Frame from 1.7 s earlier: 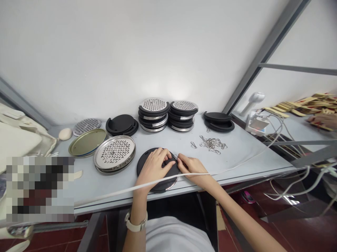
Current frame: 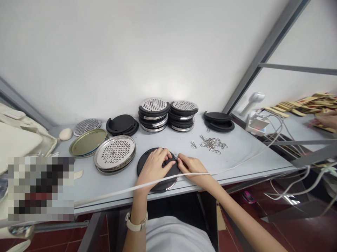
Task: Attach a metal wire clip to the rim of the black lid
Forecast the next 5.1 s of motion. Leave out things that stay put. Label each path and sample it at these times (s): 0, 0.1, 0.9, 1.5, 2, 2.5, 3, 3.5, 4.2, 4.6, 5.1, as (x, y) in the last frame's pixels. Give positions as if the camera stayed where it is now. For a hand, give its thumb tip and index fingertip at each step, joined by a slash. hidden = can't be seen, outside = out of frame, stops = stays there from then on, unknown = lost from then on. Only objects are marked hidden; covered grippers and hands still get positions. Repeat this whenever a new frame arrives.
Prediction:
left hand: (174, 162)/(172, 161) (174, 162)/(172, 161) (174, 162)/(171, 161) (174, 162)/(171, 161) (173, 162)/(172, 161) (173, 161)/(173, 161) (175, 161)/(179, 155) (174, 160)/(180, 155) (173, 161)/(174, 157) (173, 160)/(178, 153) (173, 160)/(179, 154)

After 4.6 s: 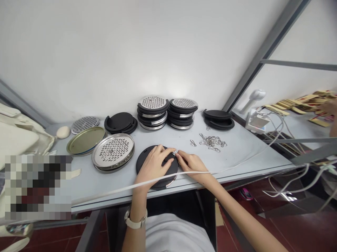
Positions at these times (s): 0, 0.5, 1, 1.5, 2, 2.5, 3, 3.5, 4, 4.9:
right hand: (178, 155)/(176, 159) (178, 157)/(176, 161) (178, 156)/(180, 164) (178, 157)/(179, 163) (178, 157)/(182, 164) stops

